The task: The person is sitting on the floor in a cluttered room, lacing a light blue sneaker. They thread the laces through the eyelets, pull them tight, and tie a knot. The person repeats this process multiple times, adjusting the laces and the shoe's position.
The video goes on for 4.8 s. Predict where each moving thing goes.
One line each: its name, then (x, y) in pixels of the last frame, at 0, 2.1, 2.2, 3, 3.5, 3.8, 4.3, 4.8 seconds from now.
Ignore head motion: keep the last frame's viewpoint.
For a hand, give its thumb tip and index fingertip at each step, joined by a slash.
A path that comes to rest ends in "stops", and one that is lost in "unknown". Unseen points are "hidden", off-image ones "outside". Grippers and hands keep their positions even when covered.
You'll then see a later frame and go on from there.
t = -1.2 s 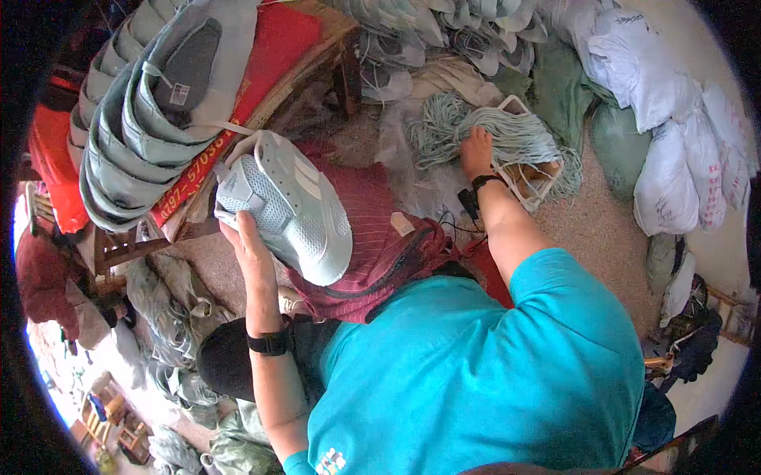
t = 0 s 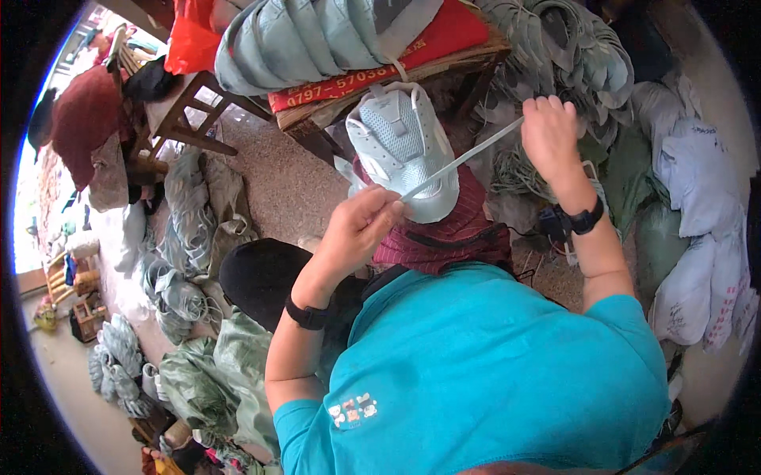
light blue shoelace: (461, 158) (415, 161) (412, 161) (405, 167) (322, 181) (332, 205) (443, 153) (422, 157)
left hand: (399, 207)/(406, 211) (418, 192)/(409, 163) (419, 190)/(406, 162) (398, 177)/(394, 166) (200, 230)/(196, 228) (169, 322)/(167, 316) (358, 161)/(375, 162) (388, 173)/(386, 199)
right hand: (530, 116)/(529, 108) (427, 162)/(426, 159) (425, 161)/(420, 160) (417, 167)/(414, 158) (426, 165)/(429, 151) (481, 159)/(479, 152) (561, 138)/(556, 132) (532, 135)/(526, 139)

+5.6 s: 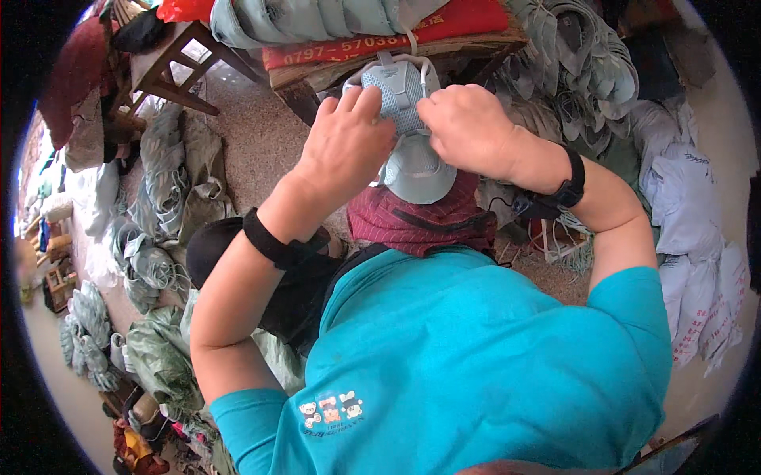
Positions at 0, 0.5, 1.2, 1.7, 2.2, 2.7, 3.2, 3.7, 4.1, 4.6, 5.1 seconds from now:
light blue shoelace: (410, 134) (413, 130) (393, 134) (394, 130) (409, 130) (406, 110) (412, 99) (383, 115) (407, 50) (449, 29) (387, 89)
left hand: (386, 145)/(378, 140) (386, 146)/(381, 135) (381, 116)/(360, 129) (375, 129)/(365, 135) (415, 134)/(418, 143) (389, 94)/(398, 90) (394, 57)/(402, 54) (358, 93)/(364, 92) (371, 147)/(373, 138) (439, 45)/(470, 54) (318, 4)/(359, 15)
right hand: (437, 130)/(436, 118) (444, 125)/(420, 102) (421, 139)/(415, 114) (418, 140)/(420, 120) (405, 123)/(415, 117) (417, 68)/(419, 75) (418, 31)/(397, 40) (415, 28)/(408, 61) unknown

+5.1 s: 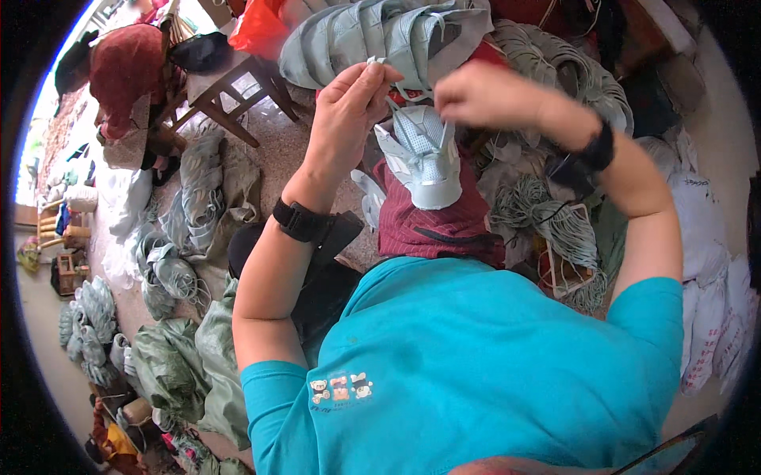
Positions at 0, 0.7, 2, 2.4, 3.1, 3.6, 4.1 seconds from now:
light blue shoelace: (416, 131) (417, 142) (415, 163) (420, 164) stops
left hand: (374, 65)/(399, 76) (371, 102)/(389, 112) (209, 181)/(211, 182) (178, 195)/(180, 188) (395, 170)/(402, 180) (397, 171)/(395, 179) (392, 169)/(391, 155)
right hand: (441, 111)/(444, 107) (457, 174)/(458, 164) (564, 74)/(561, 73) (607, 121)/(601, 113) (450, 156)/(458, 165) (446, 156)/(438, 142) (454, 156)/(448, 141)

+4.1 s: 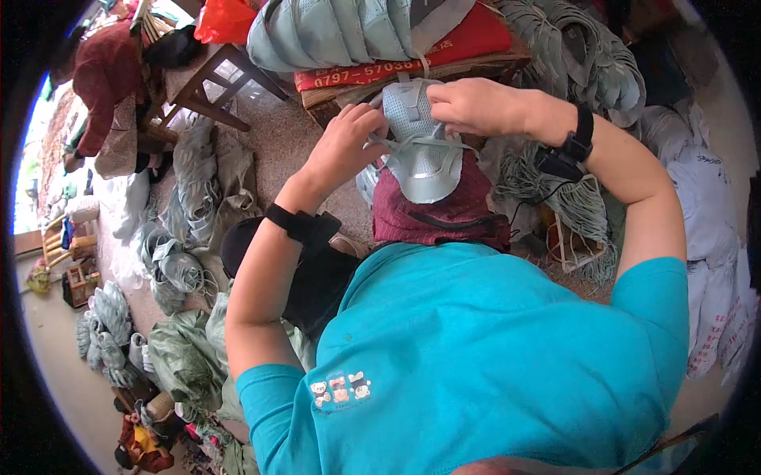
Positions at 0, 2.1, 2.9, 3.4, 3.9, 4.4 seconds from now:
light blue shoelace: (421, 141) (429, 97) (416, 132) (418, 132) (414, 137) (411, 140)
left hand: (385, 148)/(382, 133) (286, 76)/(297, 76) (321, 124)/(335, 123) (385, 142)/(391, 154) (396, 138)/(393, 148) (380, 139)/(383, 121)

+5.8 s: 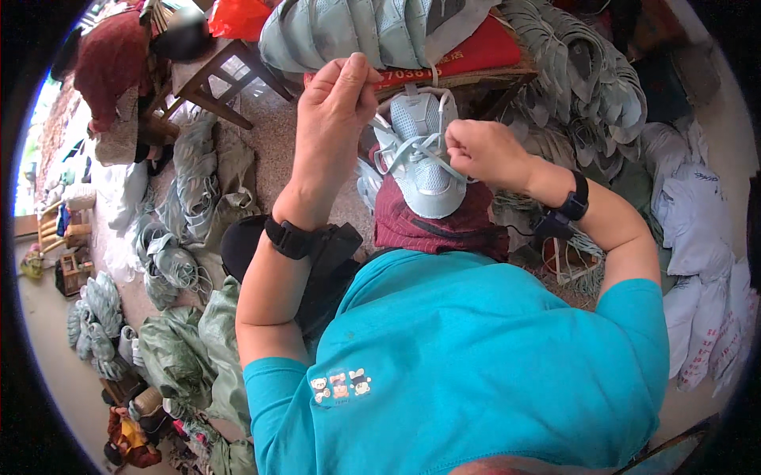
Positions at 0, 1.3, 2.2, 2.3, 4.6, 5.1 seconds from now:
light blue shoelace: (419, 147) (417, 145) (416, 146) (416, 146) (379, 106) (397, 121)
left hand: (354, 57)/(375, 78) (335, 69)/(351, 59) (391, 133)/(390, 122) (390, 132)/(389, 121) (409, 131)/(402, 126) (417, 134)/(413, 126)
right hand: (451, 149)/(456, 144) (421, 122)/(426, 126) (421, 122)/(422, 105) (421, 122)/(421, 104) unknown

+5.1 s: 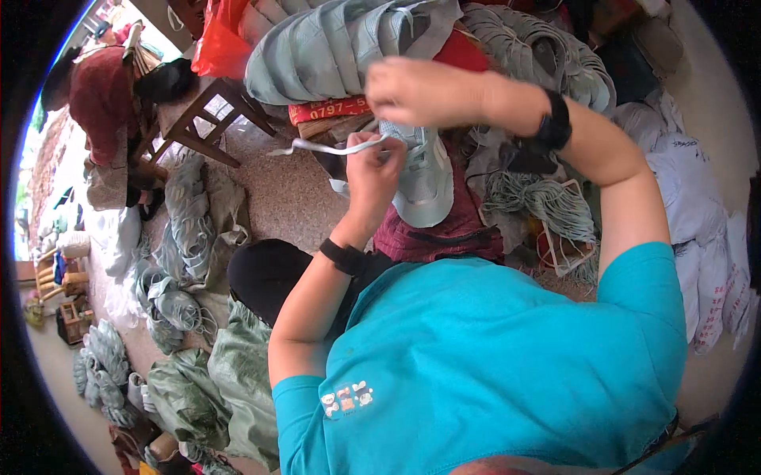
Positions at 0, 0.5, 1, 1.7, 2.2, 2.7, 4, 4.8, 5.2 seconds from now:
light blue shoelace: (382, 140) (410, 149) (407, 153) (411, 145) (418, 146) (407, 157) (409, 161) (401, 157) (402, 156)
left hand: (402, 151)/(397, 144) (403, 151)/(399, 145) (398, 151)/(391, 145) (391, 165)/(385, 158) (363, 161)/(360, 161) (390, 167)/(385, 162) (395, 165)/(387, 159) (357, 158)/(353, 154) (374, 159)/(366, 152)
right hand: (385, 114)/(387, 106) (428, 148)/(431, 141) (421, 143)/(426, 136) (470, 87)/(473, 85) (581, 76)/(585, 72) (430, 154)/(429, 147) (427, 163)/(421, 151) (429, 148)/(424, 136) (432, 134)/(437, 129)

